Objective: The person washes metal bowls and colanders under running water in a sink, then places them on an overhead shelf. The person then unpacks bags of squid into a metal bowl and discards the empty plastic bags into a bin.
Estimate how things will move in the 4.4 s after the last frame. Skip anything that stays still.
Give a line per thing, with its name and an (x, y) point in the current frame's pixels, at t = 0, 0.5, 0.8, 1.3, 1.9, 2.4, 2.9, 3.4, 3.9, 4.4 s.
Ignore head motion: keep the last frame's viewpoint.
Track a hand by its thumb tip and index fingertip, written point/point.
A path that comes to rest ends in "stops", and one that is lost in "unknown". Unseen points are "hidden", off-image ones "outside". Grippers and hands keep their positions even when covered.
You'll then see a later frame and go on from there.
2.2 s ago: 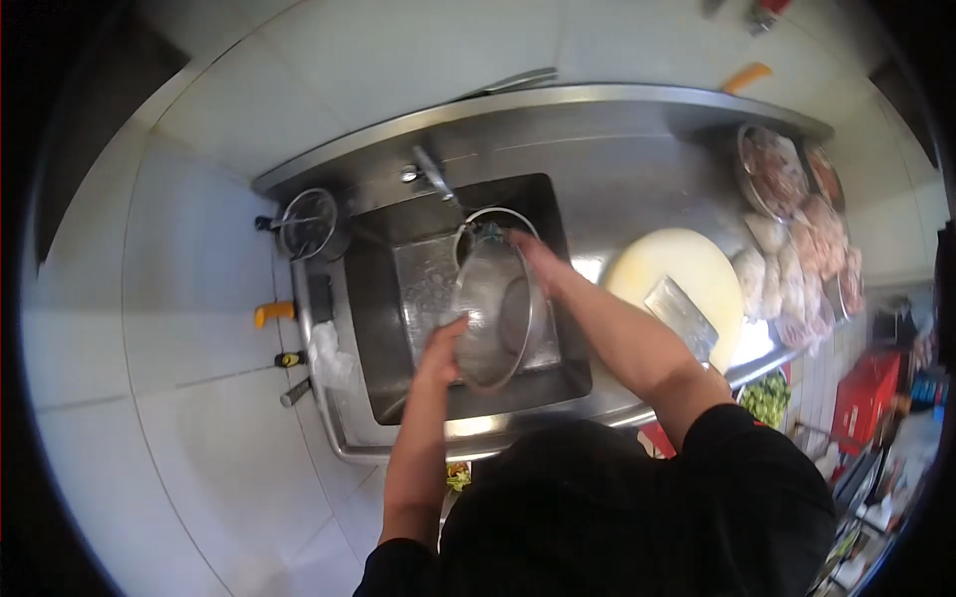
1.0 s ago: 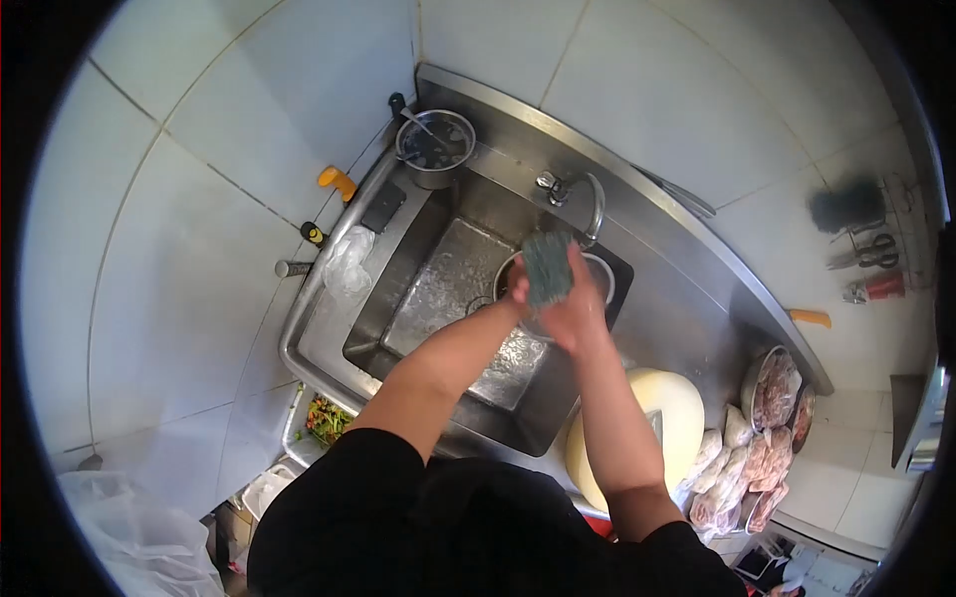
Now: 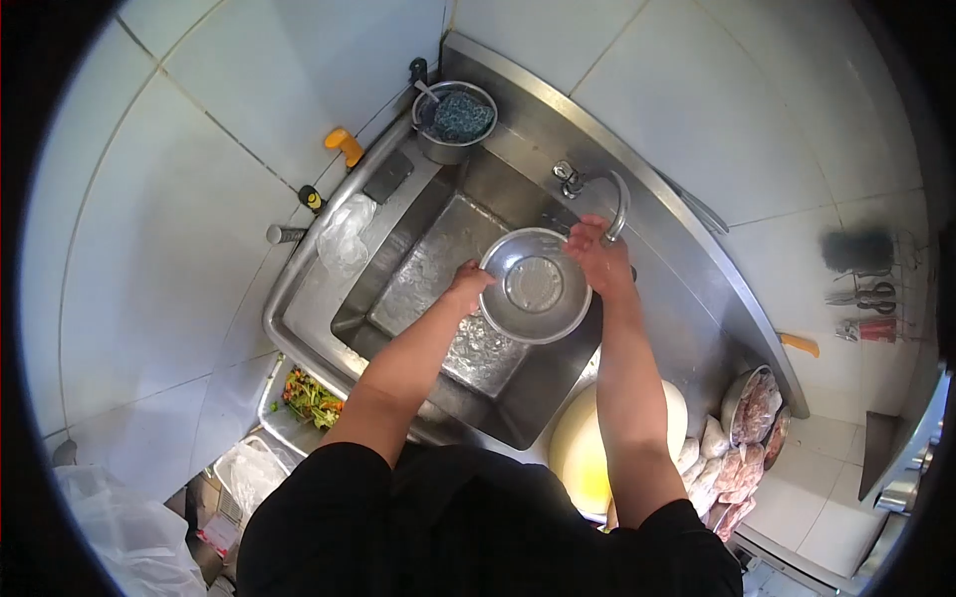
small steel mesh strainer bowl: (533, 285) (565, 282) (563, 291) (538, 267) (539, 222) (542, 242) (580, 299) (673, 329) (681, 331) (681, 331)
medium perforated steel colander: (515, 257) (515, 257) (515, 257) (515, 257) (515, 257) (515, 257) (515, 257) (524, 260) (509, 254) (491, 260)
left hand: (497, 280)/(495, 268) (525, 265)/(526, 266) (559, 184)/(545, 170) (569, 169)/(564, 180) (501, 205)/(502, 202) (485, 232)/(485, 229) (523, 277)/(526, 276) (515, 298)/(504, 299) (485, 281)/(480, 273) (492, 272)/(494, 266)
right hand: (591, 221)/(589, 226) (611, 304)/(622, 310) (606, 311)/(617, 316) (586, 283)/(594, 286) (587, 246)/(595, 250) (592, 259)/(603, 267) (625, 320)/(634, 324) (682, 361)/(680, 357) (652, 346)/(637, 343) (582, 228)/(574, 240)

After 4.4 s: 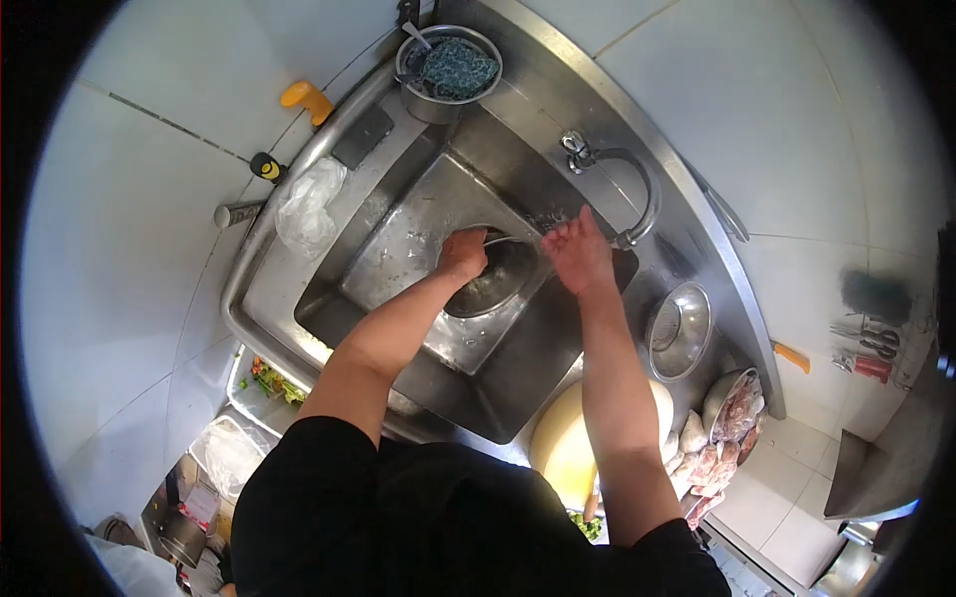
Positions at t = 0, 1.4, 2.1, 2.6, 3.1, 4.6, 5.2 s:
medium perforated steel colander: (490, 273) (564, 285) (545, 280) (557, 278) (554, 288) (687, 336) (687, 336)
small steel mesh strainer bowl: hidden (484, 356) (484, 356) (484, 356) (484, 356) (489, 258) (540, 263)
left hand: (478, 248)/(481, 240) (497, 264)/(522, 214) (456, 240)/(430, 193) (500, 277)/(485, 254) (503, 265)/(500, 249) (468, 271)/(463, 270) (509, 268)/(488, 249)
right hand: (591, 213)/(580, 227) (598, 305)/(614, 258) (572, 311)/(591, 289) (599, 310)/(609, 286) (563, 251)/(577, 231) (667, 376)/(673, 372) (679, 387)/(703, 384)

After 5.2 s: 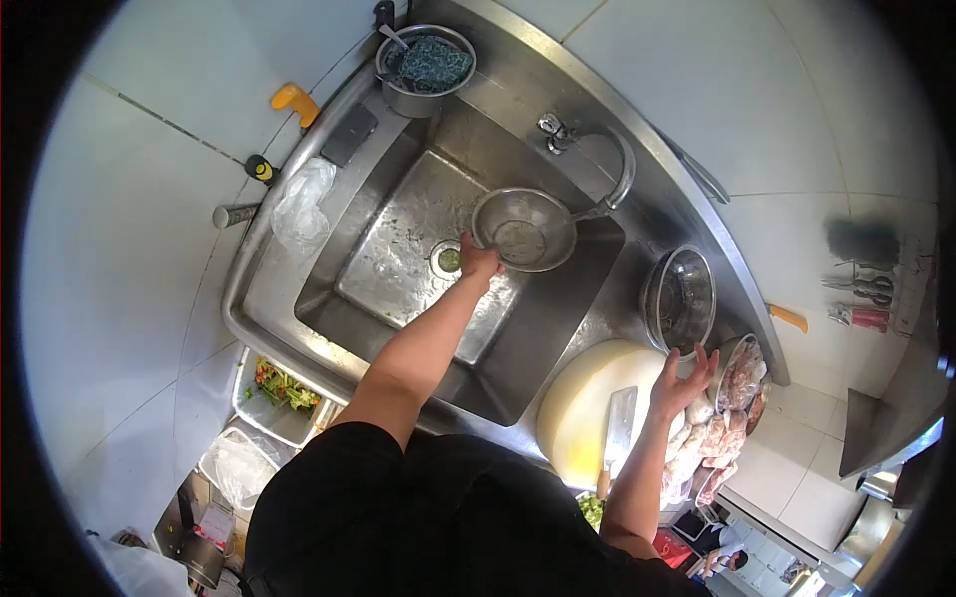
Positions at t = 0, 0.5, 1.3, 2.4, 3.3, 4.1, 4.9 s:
small steel mesh strainer bowl: (524, 228) (523, 240) (493, 204) (509, 174) (526, 199) (529, 230) (532, 232)
left hand: (499, 251)/(477, 236) (499, 274)/(488, 260) (500, 236)/(490, 231) (482, 214)/(484, 202) (523, 230)/(496, 216) (527, 210)/(505, 216) (532, 213)/(523, 220)
right hand: (677, 351)/(700, 345) (578, 281)/(608, 256) (570, 199)/(570, 183) (572, 244)/(573, 239) (584, 267)/(588, 243) (587, 286)/(588, 299) (606, 251)/(615, 241)

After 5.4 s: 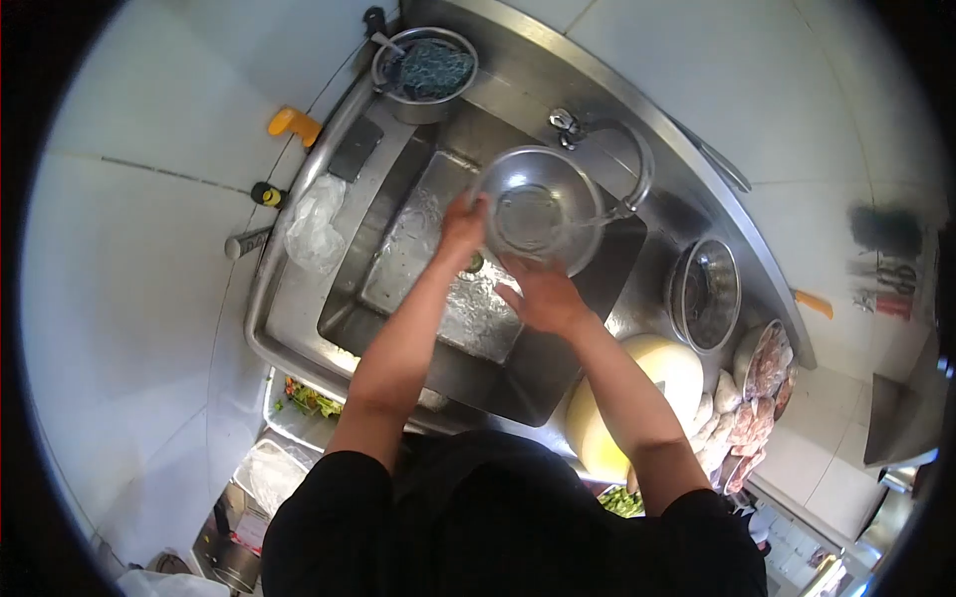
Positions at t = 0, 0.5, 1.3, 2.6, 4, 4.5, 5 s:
small steel mesh strainer bowl: hidden hidden hidden hidden (727, 327) (727, 327) (806, 472)
medium perforated steel colander: (705, 294) (705, 294) (705, 294) (705, 294) (655, 321) (553, 460) (630, 444)
small steel mesh strainer bowl: (535, 212) (645, 317) (724, 413) (730, 463) (773, 342) (713, 292) (817, 462)
chrome faucet handle: (562, 119) (562, 119) (558, 116) (540, 117) (574, 127) stops
left hand: (493, 195)/(489, 189) (567, 176)/(568, 189) (565, 126)/(567, 117) (557, 108)/(549, 117) (585, 378)/(592, 365) (457, 530)/(450, 525) (550, 508)/(549, 504)
right hand: (513, 277)/(516, 245) (694, 335)/(679, 340) (735, 449)/(734, 445) (741, 498)/(740, 492) (764, 365)/(770, 361) (679, 324)/(683, 309) (796, 495)/(794, 489)

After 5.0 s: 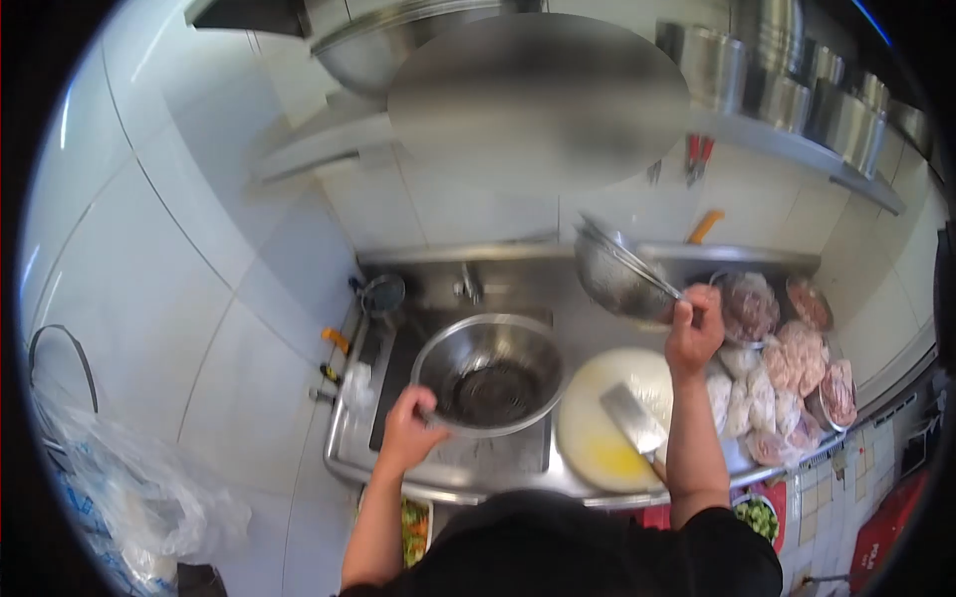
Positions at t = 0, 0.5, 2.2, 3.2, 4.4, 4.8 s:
small steel mesh strainer bowl: (623, 278) (598, 349) hidden hidden hidden hidden
medium perforated steel colander: (490, 375) (580, 395) hidden hidden hidden hidden
small steel mesh strainer bowl: (627, 264) (598, 341) hidden hidden hidden hidden
cleaver with wooden handle: (633, 419) (633, 419) (633, 419) (639, 418) (635, 387) (650, 393)
large steel basin: (366, 52) (366, 52) (301, 77) hidden hidden hidden
left hand: (454, 428)/(434, 408) (544, 407)/(521, 361) (257, 107)/(241, 75) (440, 436)/(436, 428) (410, 428)/(408, 422) (466, 418)/(465, 410)
right hand: (677, 299)/(683, 302) (676, 418)/(674, 389) (678, 100)/(693, 81) (661, 466)/(671, 457) (647, 419)/(651, 405) (670, 438)/(677, 434)

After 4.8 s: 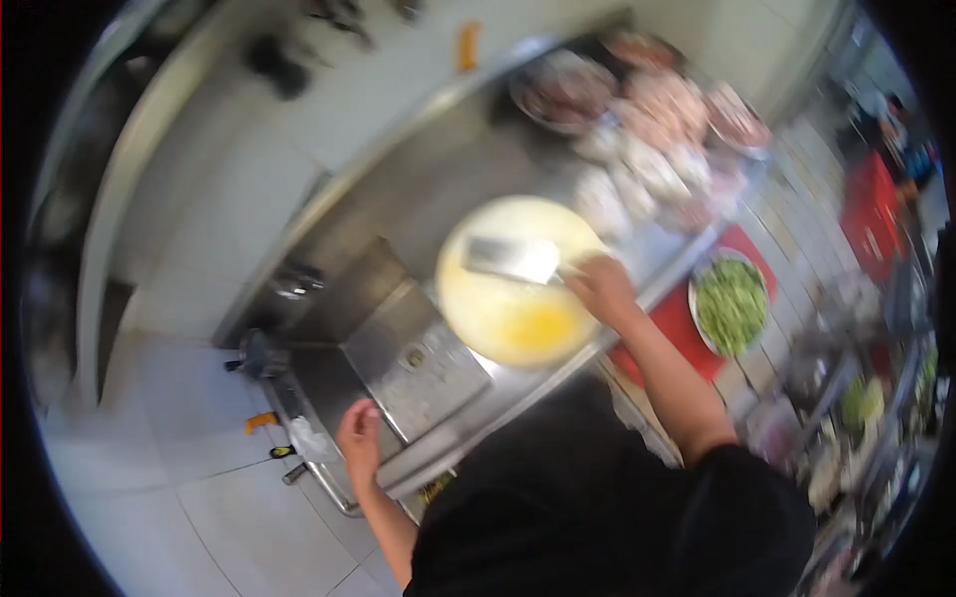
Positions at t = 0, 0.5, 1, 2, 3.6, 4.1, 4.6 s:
large perforated steel colander: hidden hidden hidden hidden hidden (126, 473) (299, 479)
left hand: (376, 414)/(371, 406) (70, 429)/(60, 425) unknown
right hand: (575, 281)/(580, 270) (694, 273)/(695, 265) (488, 294)/(489, 286) unknown

